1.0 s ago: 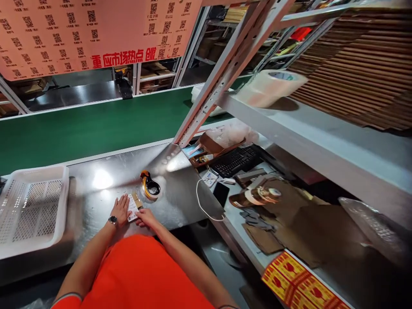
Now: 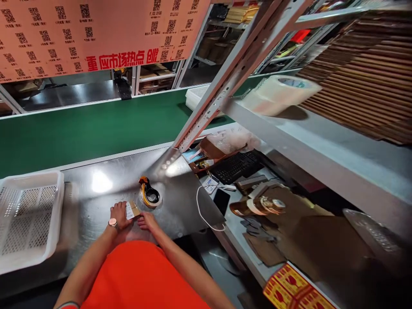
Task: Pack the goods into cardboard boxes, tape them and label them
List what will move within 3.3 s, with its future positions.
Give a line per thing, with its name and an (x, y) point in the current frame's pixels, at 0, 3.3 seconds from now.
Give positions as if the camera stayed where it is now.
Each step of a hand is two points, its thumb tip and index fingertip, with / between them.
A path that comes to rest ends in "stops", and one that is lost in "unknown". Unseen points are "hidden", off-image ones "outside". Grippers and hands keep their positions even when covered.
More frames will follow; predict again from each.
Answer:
small cardboard box with white label: (131, 209) (68, 143)

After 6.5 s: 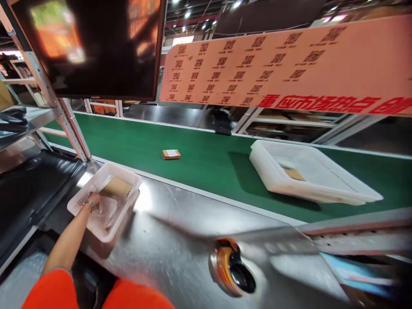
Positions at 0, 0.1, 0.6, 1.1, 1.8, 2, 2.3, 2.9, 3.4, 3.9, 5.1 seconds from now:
plain brown folding cardboard box: (117, 186) (117, 186) (103, 177) (189, 254) (194, 268) (196, 269) (193, 272) (193, 277) (189, 275) (195, 280) (187, 276)
yellow and black tape dispenser: (233, 266) (233, 266) (233, 266) (233, 266) (233, 266) (233, 266) (233, 266) (233, 266) (233, 266) (238, 270) (198, 270)

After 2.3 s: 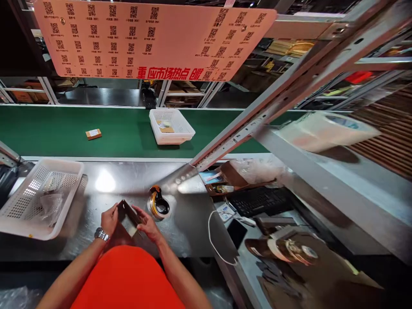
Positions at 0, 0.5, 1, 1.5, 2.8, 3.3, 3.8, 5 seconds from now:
plain brown folding cardboard box: (129, 217) (129, 220) (127, 220) (131, 222) (119, 223) (121, 225) (130, 223) (121, 218)
yellow and black tape dispenser: (159, 203) (159, 203) (159, 203) (160, 201) (128, 214) (138, 225) (153, 233) (156, 212)
left hand: (119, 208)/(122, 205) (124, 230)/(121, 219) (122, 213)/(122, 211) (128, 211)/(126, 211) (119, 201)/(116, 210) (119, 213)/(118, 218) (127, 212)/(125, 218) (88, 208)/(88, 199)
right hand: (136, 226)/(132, 208) (127, 219)/(127, 212) (133, 220)/(128, 217) (150, 203)/(156, 195) (134, 222)/(132, 214) (142, 234)/(139, 224) (160, 245)/(154, 234) (137, 219)/(141, 213)

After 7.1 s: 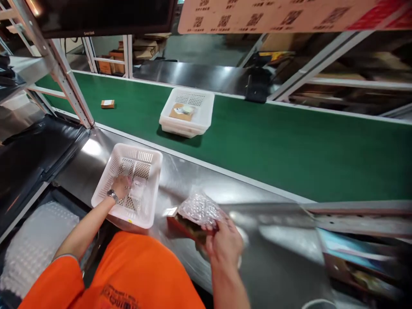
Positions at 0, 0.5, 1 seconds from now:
clear bubble wrap pouch: (201, 209) (184, 192) (171, 208)
small pink packaged item: (127, 183) (161, 202) (168, 229)
left hand: (126, 187)/(130, 183) (158, 205)/(148, 180) (169, 210)/(159, 205)
right hand: (211, 209)/(212, 209) (193, 192)/(192, 190) (172, 206)/(169, 208)

